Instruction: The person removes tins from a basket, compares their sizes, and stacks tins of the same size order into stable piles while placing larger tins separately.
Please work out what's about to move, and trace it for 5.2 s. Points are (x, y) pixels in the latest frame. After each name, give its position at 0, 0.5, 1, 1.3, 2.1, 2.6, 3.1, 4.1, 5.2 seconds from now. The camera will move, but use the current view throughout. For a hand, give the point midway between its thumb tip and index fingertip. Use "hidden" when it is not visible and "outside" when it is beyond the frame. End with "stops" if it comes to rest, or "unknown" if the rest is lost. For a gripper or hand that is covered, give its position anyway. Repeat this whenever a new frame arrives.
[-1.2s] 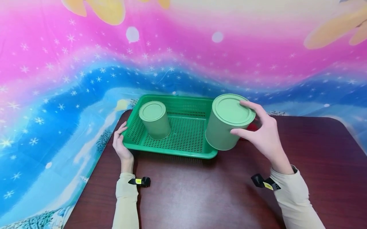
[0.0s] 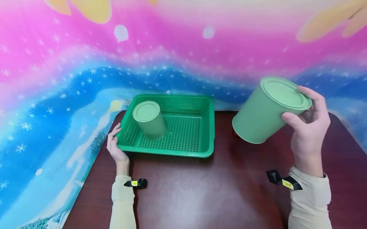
light green cylindrical tin: (268, 110) (290, 107) (297, 103) (291, 109) (279, 118) (281, 116) stops
right hand: (293, 99) (318, 96) (319, 97) (305, 100) (291, 111) (296, 103) (302, 96) (251, 104) (198, 117)

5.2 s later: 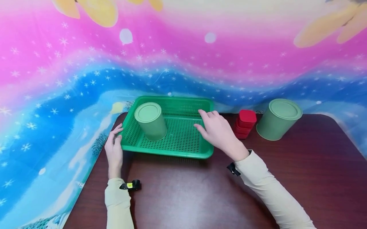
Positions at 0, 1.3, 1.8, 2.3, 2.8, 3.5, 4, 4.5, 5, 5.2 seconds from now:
light green cylindrical tin: (151, 121) (151, 121) (151, 121) (151, 121) (151, 121) (151, 121) (152, 120) (151, 119) (150, 119) (149, 113)
left hand: (122, 131) (138, 119) (114, 130) (119, 128) stops
right hand: (199, 118) (185, 124) (168, 119) (163, 110) (158, 108) (150, 113) (151, 114) (151, 116) (147, 113) (148, 107)

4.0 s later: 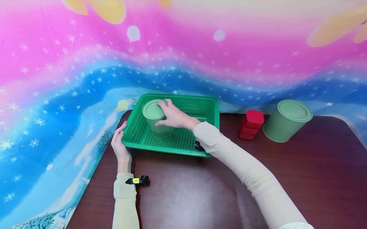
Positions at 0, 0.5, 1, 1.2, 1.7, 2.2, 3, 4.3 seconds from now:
light green cylindrical tin: (158, 118) (156, 118) (155, 117) (155, 112) (162, 101) (182, 99) (223, 103) (284, 122)
right hand: (157, 113) (156, 115) (153, 112) (154, 105) (165, 93) (186, 91) (233, 97) (301, 119)

